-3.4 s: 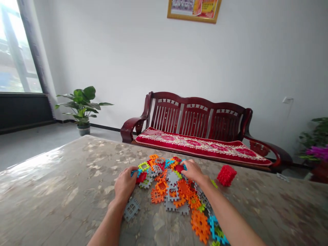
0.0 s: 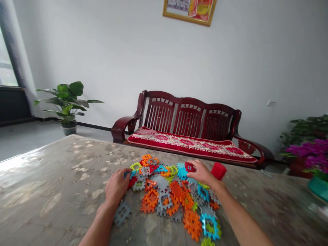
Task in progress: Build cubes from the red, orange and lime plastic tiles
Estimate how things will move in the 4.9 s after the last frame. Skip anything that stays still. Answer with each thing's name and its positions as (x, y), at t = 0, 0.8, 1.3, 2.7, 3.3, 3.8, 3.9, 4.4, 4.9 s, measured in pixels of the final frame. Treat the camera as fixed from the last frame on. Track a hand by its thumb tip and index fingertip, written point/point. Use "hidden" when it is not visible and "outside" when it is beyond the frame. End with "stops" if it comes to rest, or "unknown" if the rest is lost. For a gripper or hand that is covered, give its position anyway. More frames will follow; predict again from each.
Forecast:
red plastic tile: (190, 167) (220, 165) (220, 167) (220, 167) (220, 167) hidden hidden hidden hidden
red plastic tile: (132, 182) (132, 182) (132, 182) (156, 169) (167, 178) (203, 161) (215, 160) (221, 165) (221, 166)
left hand: (128, 173)/(131, 171) (129, 173)/(131, 171) (130, 174)/(133, 172) (127, 170)/(130, 165) (129, 172)/(133, 168) (130, 172)/(133, 169) (130, 172)/(133, 169) (129, 173)/(133, 170) (134, 174)/(137, 166)
right hand: (189, 173)/(187, 162) (217, 164)/(222, 164) (177, 170)/(174, 164) (153, 173)/(154, 170) (167, 184)/(166, 172) (202, 164)/(203, 157) (213, 162)/(214, 157) (220, 164)/(224, 159) (167, 173)/(165, 164)

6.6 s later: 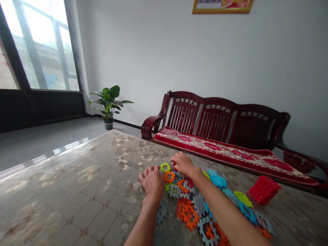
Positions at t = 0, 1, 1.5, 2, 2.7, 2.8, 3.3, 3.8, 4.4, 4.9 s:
red plastic tile: (175, 165) (203, 185) (236, 172) (271, 180) hidden hidden hidden hidden hidden hidden
left hand: (158, 174)/(160, 169) (159, 174)/(160, 170) (160, 173)/(160, 170) (160, 173)/(160, 170) (200, 204)/(201, 188) (196, 202)/(198, 189) (170, 176)/(175, 176) (161, 181)/(159, 174) (164, 183)/(161, 174) (165, 182)/(161, 175)
right hand: (176, 166)/(171, 164) (206, 191)/(204, 183) (236, 179)/(235, 172) (272, 181)/(274, 179) (218, 219)/(213, 201) (224, 215)/(218, 202) (235, 208)/(229, 194) (249, 206)/(246, 199) (236, 204)/(234, 195) (254, 207)/(242, 198)

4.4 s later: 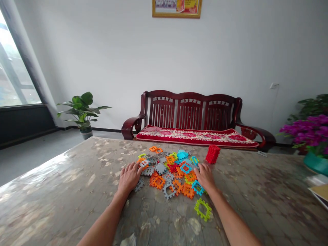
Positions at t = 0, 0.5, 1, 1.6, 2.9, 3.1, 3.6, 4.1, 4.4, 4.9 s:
pile of colourful plastic tiles: (171, 172) (170, 171) (170, 170) (169, 171) (168, 171) (169, 170) (168, 168) stops
left hand: (141, 168)/(140, 163) (142, 167)/(140, 163) (142, 166)/(140, 163) (143, 166)/(141, 162) (144, 175)/(142, 162) (149, 183)/(146, 165) (146, 165)/(146, 164) (139, 160)/(140, 159) (141, 162)/(143, 161) (141, 162)/(142, 162)
right hand: (195, 168)/(195, 164) (202, 166)/(199, 164) (204, 167)/(199, 167) (199, 167)/(196, 168) (201, 198)/(200, 178) (194, 211)/(195, 183) (191, 181)/(191, 167) (194, 170)/(194, 164) (194, 169)/(193, 164) (185, 167)/(186, 160)

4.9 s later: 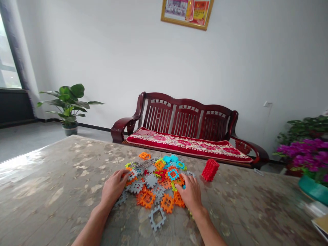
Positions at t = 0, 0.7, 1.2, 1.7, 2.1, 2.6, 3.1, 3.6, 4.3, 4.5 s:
stack of red tiles: (210, 170) (210, 170) (210, 169) (210, 169) (211, 168) (218, 170) (227, 171) stops
right hand: (179, 184)/(181, 175) (205, 177)/(224, 173) (204, 174)/(221, 170) (205, 175)/(220, 169) (206, 175)/(219, 170) (213, 177)/(225, 173) (222, 178)/(233, 176) (222, 177)/(232, 175) (227, 185)/(235, 181) (212, 183)/(211, 177)

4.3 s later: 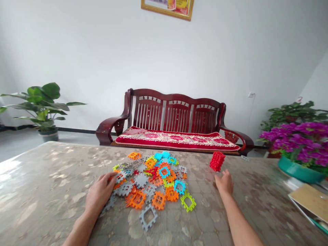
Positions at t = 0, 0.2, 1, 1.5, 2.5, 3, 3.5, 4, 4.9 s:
orange plastic tile: hidden hidden (158, 180) (190, 176) (184, 178) stops
orange plastic tile: hidden hidden hidden (184, 176) (182, 175) (183, 174) (184, 173) (196, 167) (196, 172)
right hand: (217, 174)/(225, 169) (202, 174)/(202, 169) (173, 178)/(173, 174) (202, 177)/(198, 171) (188, 176)/(183, 173) (182, 176)/(183, 175) (185, 177)/(185, 172) (195, 170)/(200, 164) (197, 175)/(202, 170)

